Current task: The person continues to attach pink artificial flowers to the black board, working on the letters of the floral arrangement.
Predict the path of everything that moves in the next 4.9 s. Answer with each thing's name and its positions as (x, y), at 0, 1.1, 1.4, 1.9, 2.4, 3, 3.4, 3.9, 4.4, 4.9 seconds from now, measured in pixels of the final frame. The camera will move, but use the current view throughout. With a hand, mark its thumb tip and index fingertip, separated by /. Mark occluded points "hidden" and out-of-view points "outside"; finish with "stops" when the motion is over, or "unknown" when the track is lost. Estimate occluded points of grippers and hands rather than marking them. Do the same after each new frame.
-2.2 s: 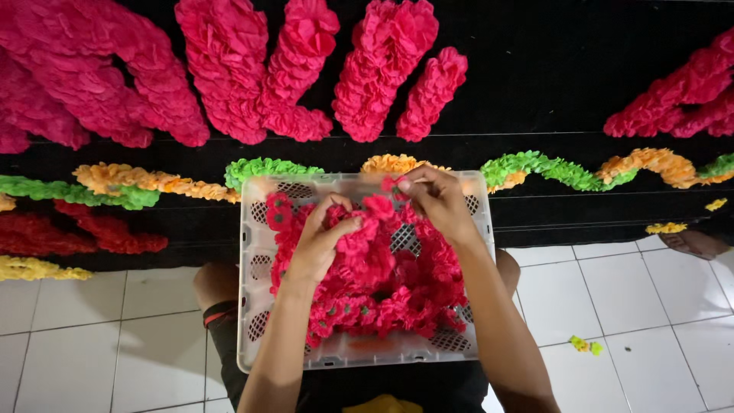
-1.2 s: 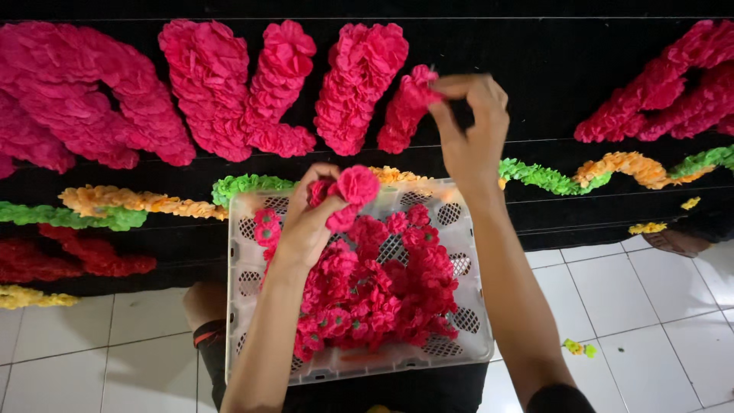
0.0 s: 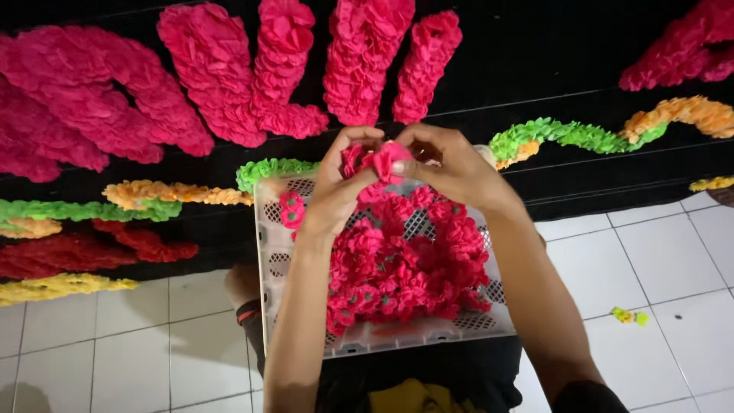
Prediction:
pink artificial flower: (390, 162) (434, 30) (433, 15) (433, 15) hidden hidden hidden hidden hidden hidden
pink artificial flower: hidden (382, 156) (390, 146) (439, 88) (437, 11) outside outside hidden hidden hidden
pink artificial flower: hidden hidden hidden (378, 142) (421, 147) (414, 154) (427, 57) outside outside outside
pink artificial flower: hidden (350, 157) (357, 150) (350, 145) (387, 151) (363, 152) (356, 160) (367, 150) (402, 152) (400, 96)
left hand: (390, 166)/(378, 130) (379, 163)/(370, 134) (390, 161)/(379, 121) (388, 157)/(370, 121) (415, 155)/(414, 134) (385, 152)/(387, 136) (363, 167)/(369, 144) (370, 161)/(370, 156) (419, 225)/(396, 207) (415, 254)/(412, 255)
right hand: (387, 171)/(392, 160) (451, 20)/(456, 18) (447, 56)/(453, 50) (442, 106)/(453, 95) (435, 14)/(449, 5) (411, 161)/(417, 154) (428, 48)/(422, 42) outside (396, 157)/(400, 147) (396, 98)/(403, 91)

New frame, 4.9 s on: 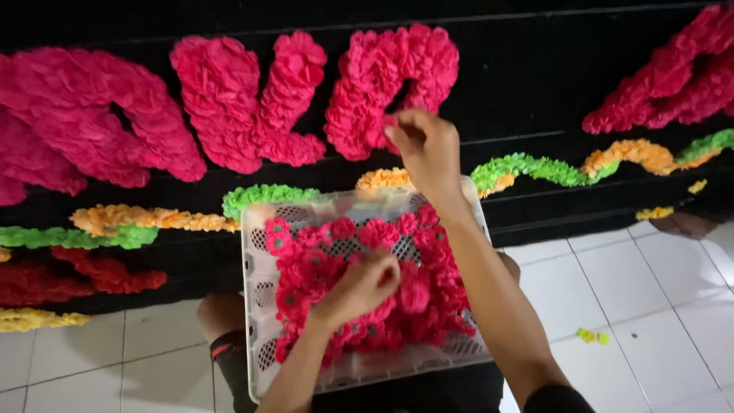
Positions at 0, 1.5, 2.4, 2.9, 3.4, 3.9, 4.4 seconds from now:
pink artificial flower: hidden (376, 230) (395, 125) (380, 118) hidden hidden hidden
left hand: (400, 280)/(397, 281) (340, 223)/(337, 218) (376, 254)/(364, 234) (377, 260)/(382, 243) (380, 287)/(406, 263) (421, 254)/(425, 252) (468, 267)/(467, 242)
right hand: (383, 130)/(390, 124) (373, 234)/(374, 224) (401, 122)/(414, 151) (408, 182)/(420, 182) (409, 188)/(425, 192) (422, 201)/(446, 197) (491, 191)/(506, 180)

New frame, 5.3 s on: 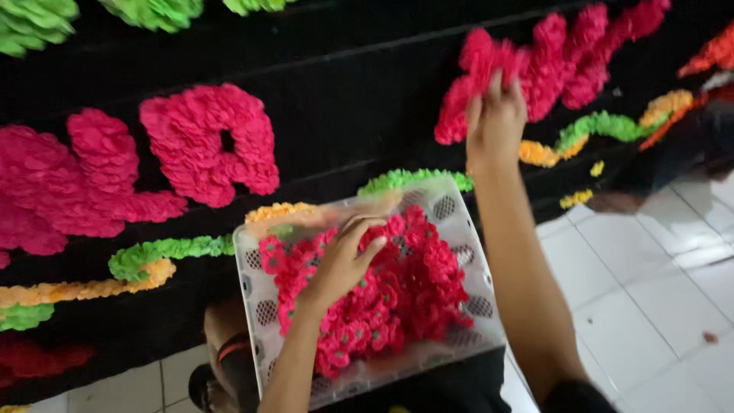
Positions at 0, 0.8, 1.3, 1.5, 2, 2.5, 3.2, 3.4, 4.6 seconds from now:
pink artificial flower: hidden (354, 199) (334, 184) (325, 172) (315, 163) (313, 157) hidden hidden hidden
pink artificial flower: hidden hidden (299, 200) (312, 203) (302, 202) (312, 201) (317, 164) (320, 163) hidden
pink artificial flower: hidden hidden hidden hidden hidden hidden (305, 204) (308, 207) (304, 145)
left hand: (387, 236)/(388, 219) (331, 203)/(328, 199) (298, 207)/(287, 199) (311, 211)/(303, 201) (302, 211)/(290, 201) (311, 214)/(300, 203) (303, 213)/(297, 207) (304, 213)/(299, 206) (309, 218)/(298, 207)
right hand: (475, 89)/(491, 69) (359, 200)/(359, 196) (336, 190)/(337, 182) (328, 175)/(322, 168) (317, 165)/(320, 157) (314, 172)/(325, 163) (322, 177)/(316, 170) (323, 168)/(321, 156) (309, 147)/(320, 142)

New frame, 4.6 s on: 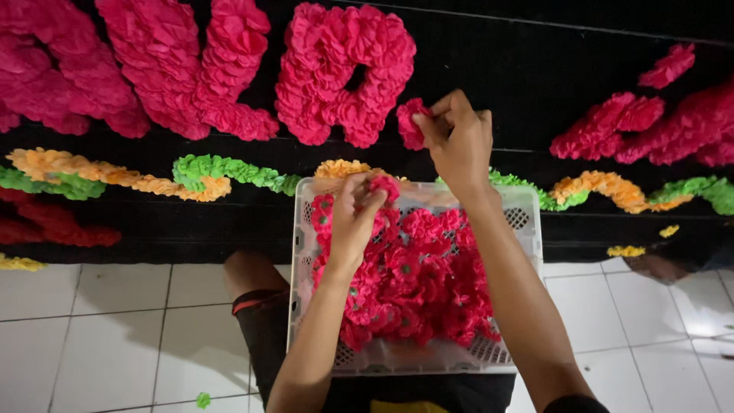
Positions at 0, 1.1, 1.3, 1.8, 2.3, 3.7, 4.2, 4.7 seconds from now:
pink artificial flower: (384, 188) (421, 109) (420, 109) (420, 109) hidden hidden hidden hidden
pink artificial flower: hidden (382, 188) (384, 183) (429, 134) (426, 103) hidden hidden hidden
small pink flower cluster: (667, 67) (667, 67) (667, 67) (667, 67) (667, 67) (428, 92) (432, 86) (432, 86)
bunch of pink flowers: (603, 117) (603, 117) (603, 117) (603, 117) (603, 117) (603, 117) (602, 113) (449, 185)
left hand: (386, 193)/(377, 178) (389, 185)/(383, 166) (396, 184)/(365, 131) (411, 167)/(415, 123) (414, 175)/(419, 130) (405, 165)/(413, 122) (397, 214)/(402, 187) (440, 206)/(420, 165)
right hand: (417, 120)/(432, 119) (425, 107)/(434, 107) (415, 157)/(421, 152) (430, 140)/(441, 129) (425, 102)/(435, 102) (430, 92)/(439, 90) (640, 121)/(625, 128) (457, 199)/(473, 179)

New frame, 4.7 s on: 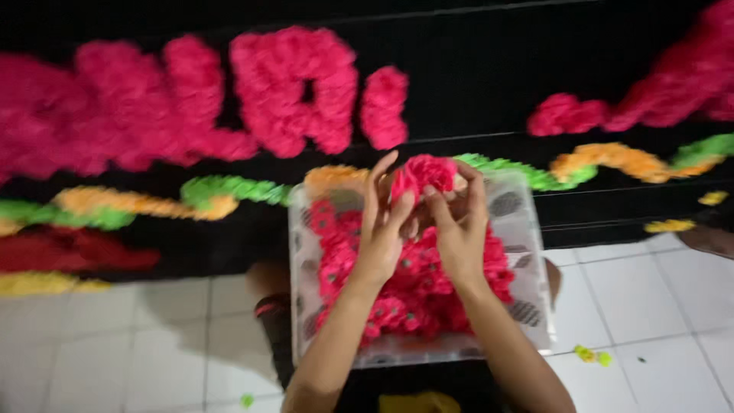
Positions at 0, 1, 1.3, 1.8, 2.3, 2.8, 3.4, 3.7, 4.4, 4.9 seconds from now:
bunch of pink flowers: (423, 178) (331, 159) (339, 160) (347, 159) (340, 153) (348, 152) (363, 144) (381, 138) (372, 144) (365, 147)
pink artificial flower: hidden (398, 124) (395, 92) (391, 83) (390, 78) (390, 78) hidden hidden hidden hidden
pink artificial flower: hidden hidden hidden hidden hidden (404, 105) (393, 54) (398, 65) hidden hidden
pink artificial flower: hidden hidden hidden hidden hidden hidden hidden (402, 131) (401, 77) (398, 52)
left hand: (411, 200)/(393, 162) (351, 163)/(328, 140) (357, 164)/(328, 140) (365, 157)/(341, 141) (365, 144)/(339, 123) (353, 151)/(343, 144) (366, 141)/(372, 141) (379, 147)/(382, 140) (387, 149)/(397, 99) (391, 141)/(380, 79)
right hand: (432, 190)/(447, 169) (407, 129)/(409, 120) (403, 95)/(406, 87) (395, 80)/(402, 80) (386, 116)/(404, 106) (392, 110)/(400, 92) (387, 83)/(409, 80) (396, 131)/(402, 124) (409, 83)/(418, 76) (406, 55)/(421, 57)

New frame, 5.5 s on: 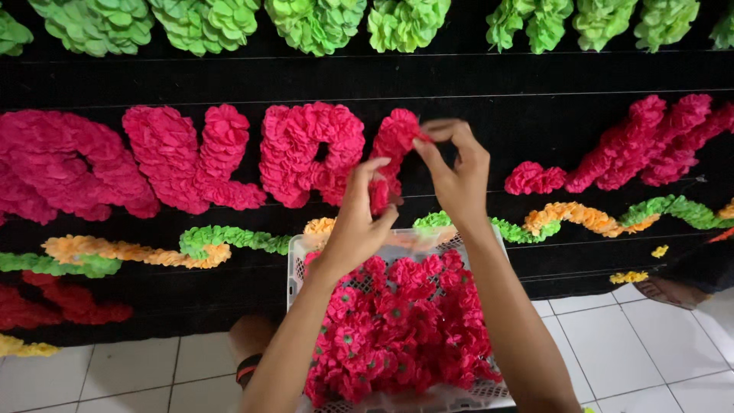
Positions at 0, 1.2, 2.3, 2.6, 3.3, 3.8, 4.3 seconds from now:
bunch of pink flowers: (378, 195) (409, 254) (418, 256) hidden hidden hidden hidden
clump of pink flowers: (534, 179) (548, 178) (468, 238) (398, 248) (366, 234) (367, 238) (360, 236)
pink artificial flower: hidden hidden hidden (397, 236) (394, 190) (386, 186) (386, 186)
pink artificial flower: hidden hidden hidden hidden (378, 228) (382, 231) (405, 206)
left hand: (391, 208)/(385, 161) (417, 256)/(416, 243) (437, 264)/(415, 230) (401, 254)/(385, 234) (373, 236)/(364, 228) (373, 240)/(365, 230) (363, 237)/(355, 228)
right hand: (413, 140)/(420, 136) (510, 177)/(520, 175) (454, 247)/(457, 224) (399, 261)/(400, 246) (398, 191)/(403, 189) (395, 194)/(404, 192) (408, 206)/(413, 199)

